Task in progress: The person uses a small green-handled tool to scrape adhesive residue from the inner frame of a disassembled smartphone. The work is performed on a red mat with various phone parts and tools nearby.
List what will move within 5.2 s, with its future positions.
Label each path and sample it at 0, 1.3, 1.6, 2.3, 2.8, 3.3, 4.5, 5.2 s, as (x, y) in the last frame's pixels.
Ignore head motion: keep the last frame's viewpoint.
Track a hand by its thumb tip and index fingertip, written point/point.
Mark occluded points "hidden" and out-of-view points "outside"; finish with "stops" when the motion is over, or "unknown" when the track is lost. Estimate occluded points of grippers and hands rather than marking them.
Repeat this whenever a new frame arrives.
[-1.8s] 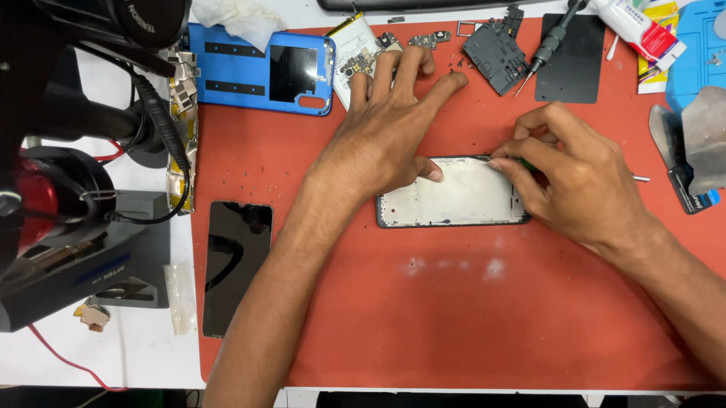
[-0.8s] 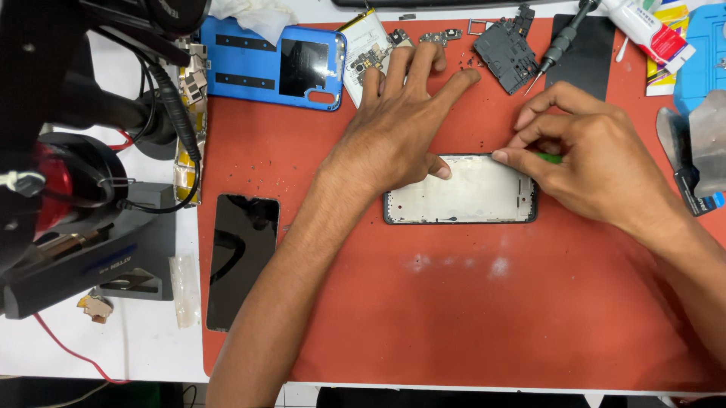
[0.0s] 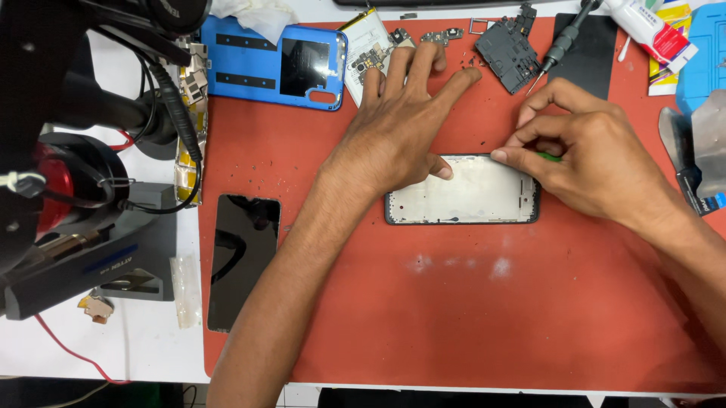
green-handled scraping tool: (560, 160) (546, 156) (585, 130) (583, 147) (573, 148) (551, 165) (528, 164) (512, 166)
left hand: (442, 176)/(474, 71) (443, 177)/(461, 91) (447, 177)/(453, 135) (454, 129)/(431, 137) (400, 134)/(385, 135) (402, 194)/(386, 160) (395, 190)/(404, 114) (397, 190)/(405, 113)
right hand: (495, 155)/(507, 155) (483, 147)/(494, 149) (532, 109)/(537, 112) (505, 165)/(522, 156) (505, 176)/(513, 142) (488, 158)/(490, 150) (465, 154)/(466, 148) (461, 150)/(459, 154)

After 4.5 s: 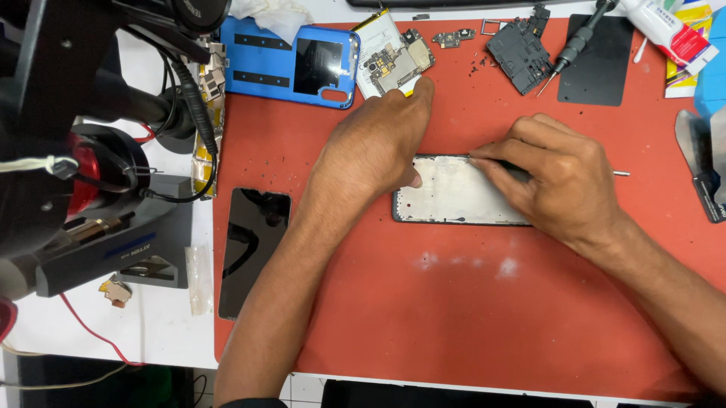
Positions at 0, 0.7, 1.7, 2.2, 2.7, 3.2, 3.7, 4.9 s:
green-handled scraping tool: (537, 165) (521, 167) (529, 173) (504, 168) (499, 167) (492, 168) (488, 168) (504, 165)
left hand: (403, 189)/(415, 114) (406, 189)/(416, 113) (404, 188)/(417, 113) (404, 188)/(420, 109) (404, 188)/(418, 110) (416, 186)/(398, 106) (419, 187)/(402, 103) (417, 189)/(407, 95)
right hand: (474, 154)/(475, 149) (470, 150)/(468, 154) (467, 153)/(466, 151) (453, 150)/(451, 151) (442, 151)/(441, 151) (435, 151)/(435, 154) (431, 155)/(437, 157) (448, 150)/(452, 153)

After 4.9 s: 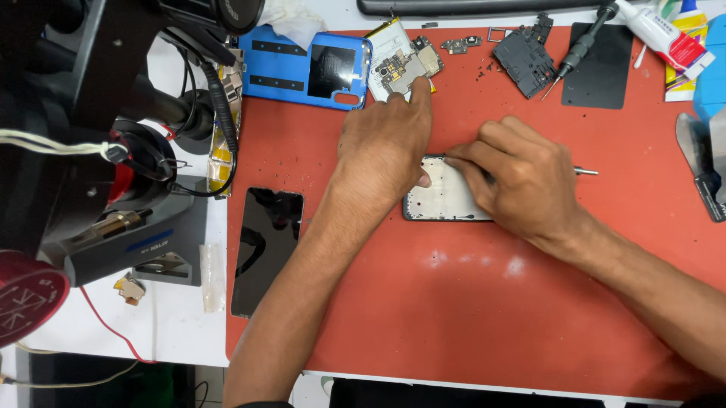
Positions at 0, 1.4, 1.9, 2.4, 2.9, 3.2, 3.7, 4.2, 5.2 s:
green-handled scraping tool: (510, 163) (504, 163) (489, 159) (543, 145) (551, 140) (564, 131) (590, 124) (583, 126) (644, 182)
left hand: (424, 188)/(416, 97) (423, 188)/(416, 99) (420, 184)/(414, 103) (418, 180)/(427, 109) (478, 129)/(477, 133) (462, 122)/(463, 125) (468, 100)/(438, 115) (483, 102)/(481, 114) (478, 183)/(479, 138)
right hand: (456, 149)/(460, 153) (447, 147)/(451, 151) (438, 150)/(442, 159) (488, 124)/(487, 125) (497, 119)/(497, 121) (517, 112)/(517, 117) (531, 103)/(539, 99) (524, 106)/(525, 106) (584, 152)/(590, 144)

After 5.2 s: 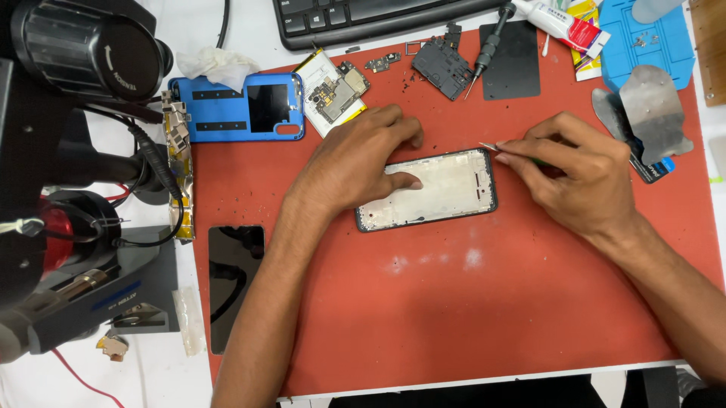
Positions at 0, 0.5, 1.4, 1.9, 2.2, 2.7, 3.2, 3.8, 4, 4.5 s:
green-handled scraping tool: (558, 163) (560, 156) (556, 152) (557, 145) (564, 149) (560, 147) (550, 149) (545, 151) (533, 152) (517, 152)
left hand: (417, 188)/(409, 147) (417, 188)/(415, 159) (416, 188)/(418, 160) (417, 189)/(418, 160) (417, 188)/(419, 160) (416, 188)/(418, 160) (417, 190)/(418, 162) (413, 189)/(417, 161) (418, 190)/(420, 160) (415, 191)/(405, 127)
right hand: (503, 144)/(505, 137) (501, 150)/(501, 152) (497, 147)/(494, 148) (497, 147)/(495, 149) (501, 145)/(498, 146) (497, 143)/(492, 148) (493, 142)/(485, 151) (487, 144)/(478, 153) (487, 144)/(472, 157) (473, 147)/(455, 159)

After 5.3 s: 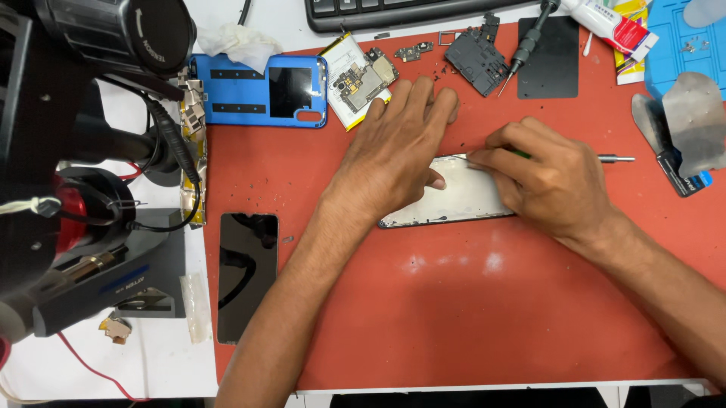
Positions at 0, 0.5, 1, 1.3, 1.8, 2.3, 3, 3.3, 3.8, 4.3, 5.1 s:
green-handled scraping tool: (542, 158) (553, 156) (506, 161) (537, 159) (551, 156) (586, 153) (562, 148) (547, 147) (565, 146) (544, 142) (532, 148)
left hand: (435, 185)/(441, 125) (432, 183)/(442, 112) (432, 186)/(441, 114) (433, 184)/(441, 112) (433, 183)/(438, 113) (431, 179)/(437, 111) (433, 178)/(437, 121) (431, 178)/(438, 116) (432, 178)/(438, 118) (434, 179)/(436, 124) (435, 180)/(433, 124)
right hand: (499, 152)/(473, 160) (501, 145)/(478, 155) (471, 153)/(447, 160) (491, 148)/(466, 157) (507, 145)/(479, 153) (534, 140)/(510, 148) (518, 138)/(497, 153) (500, 140)/(482, 152) (508, 133)/(497, 148) (487, 145)/(484, 125) (480, 127)/(517, 145)

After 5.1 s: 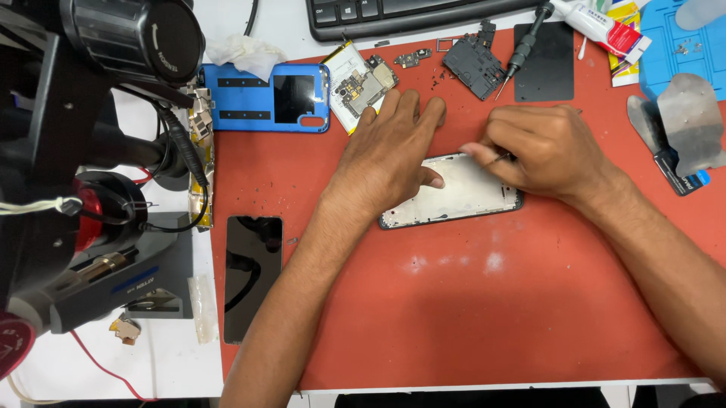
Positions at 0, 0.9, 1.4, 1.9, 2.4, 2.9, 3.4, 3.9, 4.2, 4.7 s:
green-handled scraping tool: (528, 150) (555, 143) (527, 148) (558, 134) (522, 121) (529, 155) (537, 165) (538, 165) (534, 166) (513, 162)
smartphone inner frame: (450, 189) (450, 186) (450, 188) (447, 186) (446, 186) (465, 188) stops
left hand: (435, 183)/(432, 128) (438, 184)/(430, 124) (438, 184)/(428, 126) (429, 181)/(415, 145) (403, 211)/(371, 172) (417, 205)/(391, 156) (420, 206)/(390, 153) (425, 201)/(387, 164) (423, 198)/(400, 166) (423, 201)/(393, 158)
right hand: (477, 130)/(513, 146) (524, 128)/(521, 137) (483, 141)/(470, 151) (525, 118)/(534, 133) (486, 116)/(475, 106) (469, 158)/(477, 158) (478, 154)/(479, 151) (481, 154)/(482, 153) (475, 152)/(478, 154) (455, 151)/(460, 152)

